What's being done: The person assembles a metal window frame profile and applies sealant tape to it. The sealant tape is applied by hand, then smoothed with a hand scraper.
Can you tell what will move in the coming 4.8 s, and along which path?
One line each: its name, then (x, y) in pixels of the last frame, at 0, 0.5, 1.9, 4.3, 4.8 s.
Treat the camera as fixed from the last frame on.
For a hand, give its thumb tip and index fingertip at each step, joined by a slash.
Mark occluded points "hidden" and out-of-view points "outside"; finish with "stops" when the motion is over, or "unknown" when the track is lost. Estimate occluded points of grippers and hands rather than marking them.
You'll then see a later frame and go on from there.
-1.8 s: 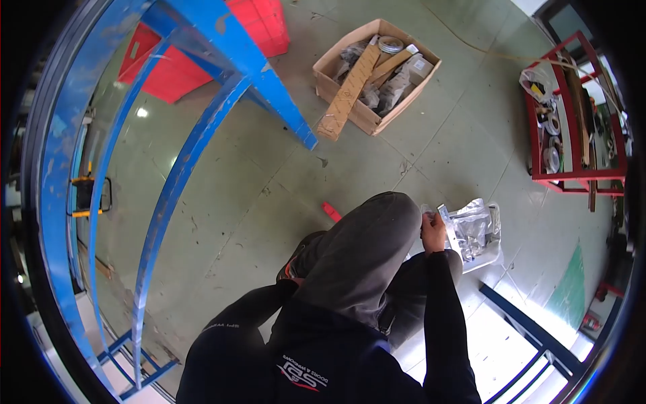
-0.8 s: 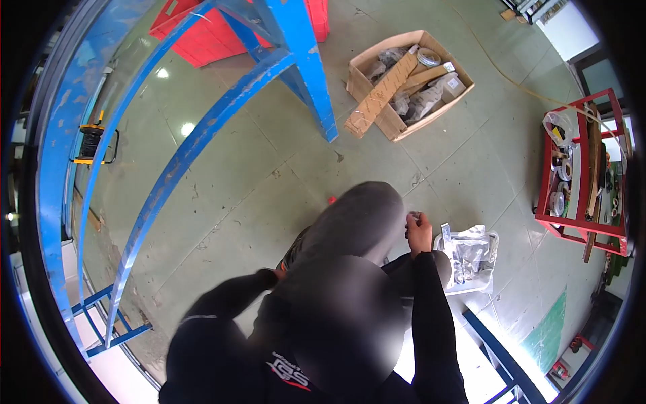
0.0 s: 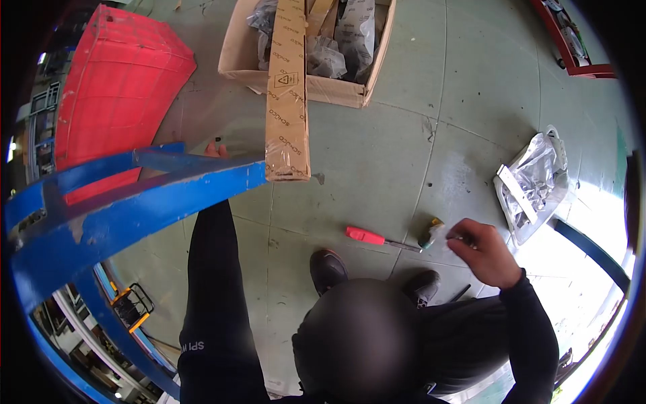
small clear plastic bag: (440, 236) (429, 260) hidden hidden hidden
left hand: (222, 144)/(211, 138) (240, 155)/(237, 153) unknown
right hand: (452, 245)/(453, 239) (439, 250)/(436, 239) unknown

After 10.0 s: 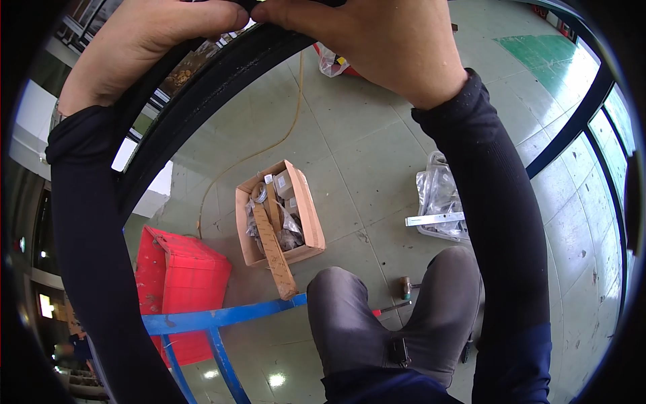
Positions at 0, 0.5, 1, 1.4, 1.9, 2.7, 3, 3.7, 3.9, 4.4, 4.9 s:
black window sash with white Schüco tape: (240, 6) (245, 1) (229, 8) (231, 7) (245, 2) (245, 4) outside (217, 26) (172, 64) hidden hidden
left hand: (257, 16)/outside (259, 10)/outside (263, 13)/outside (259, 10)/outside (253, 17)/outside (241, 23)/outside (256, 16)/outside (250, 12)/outside (252, 8)/outside (328, 151)/(315, 131) (360, 219)/(350, 212)
right hand: outside outside outside outside outside outside outside (355, 279)/(358, 269) (361, 277)/(366, 271) (382, 300)/(383, 298) (404, 297)/(410, 293)

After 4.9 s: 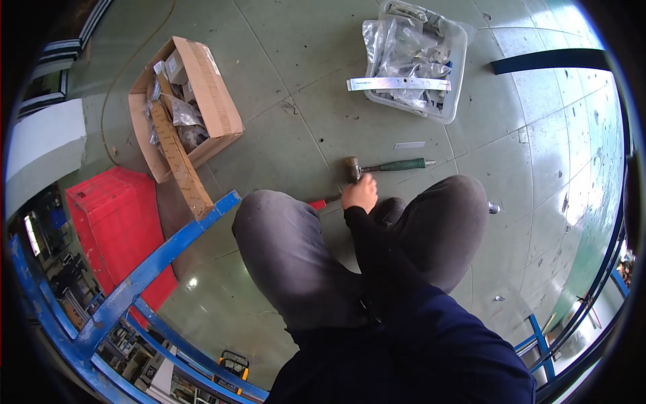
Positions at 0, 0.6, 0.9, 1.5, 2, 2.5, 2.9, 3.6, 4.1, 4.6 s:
metal file with teal handle: hidden hidden hidden (508, 252) (546, 243) (614, 218) hidden hidden hidden hidden
left hand: (260, 92)/(245, 82) (364, 170)/(358, 165) (336, 121)/(336, 123) unknown
right hand: (354, 186)/(361, 180) (351, 167)/(360, 170) (330, 133)/(331, 137) (432, 256)/(429, 241) (434, 221)/(435, 221) (559, 194)/(557, 189) unknown

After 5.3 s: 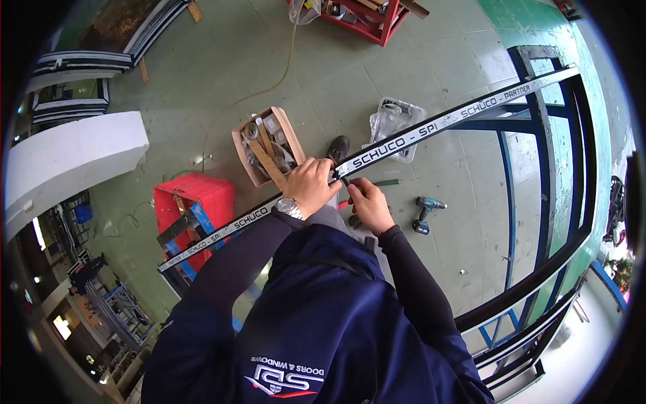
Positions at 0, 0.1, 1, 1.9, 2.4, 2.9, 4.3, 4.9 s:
left hand: (336, 180)/(330, 165) (337, 180)/(330, 166) (333, 179)/(329, 165) (331, 179)/(326, 155) (335, 178)/(331, 152) (335, 183)/(325, 149) (327, 165)/(322, 150) (339, 154)/(332, 164)
right hand: (352, 185)/(350, 187) (349, 182)/(347, 184) (348, 186)/(345, 181) (346, 185)/(344, 184) (343, 175)/(340, 184) (344, 175)/(340, 184) stops

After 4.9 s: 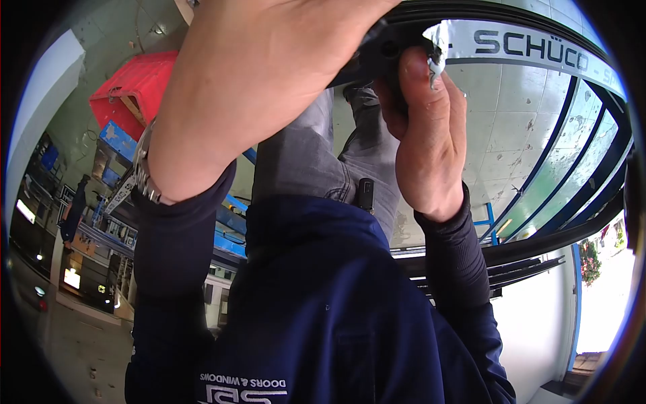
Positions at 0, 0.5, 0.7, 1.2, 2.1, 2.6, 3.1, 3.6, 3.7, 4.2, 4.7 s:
metal file with teal handle: hidden hidden hidden (419, 165) (362, 178) (409, 164) (419, 174) (429, 191) (433, 190) (430, 198) (445, 200)
black window sash with white Schüco tape: (402, 40) (404, 31) (400, 33) (389, 31) (386, 35) (396, 32) (394, 28) (410, 26) (413, 24) (397, 25) (399, 22)
left hand: outside/(379, 11) outside outside outside outside outside outside outside outside outside outside
right hand: (418, 57)/(374, 60) (392, 49)/(371, 69) (387, 53)/(374, 74) (418, 76)/(392, 99) (351, 172)/(359, 168) (408, 97)/(390, 113) (408, 69)/(382, 79) (446, 17)/(401, 105) (445, 17)/(402, 105) (434, 18)/(394, 114) (408, 26)/(393, 99)

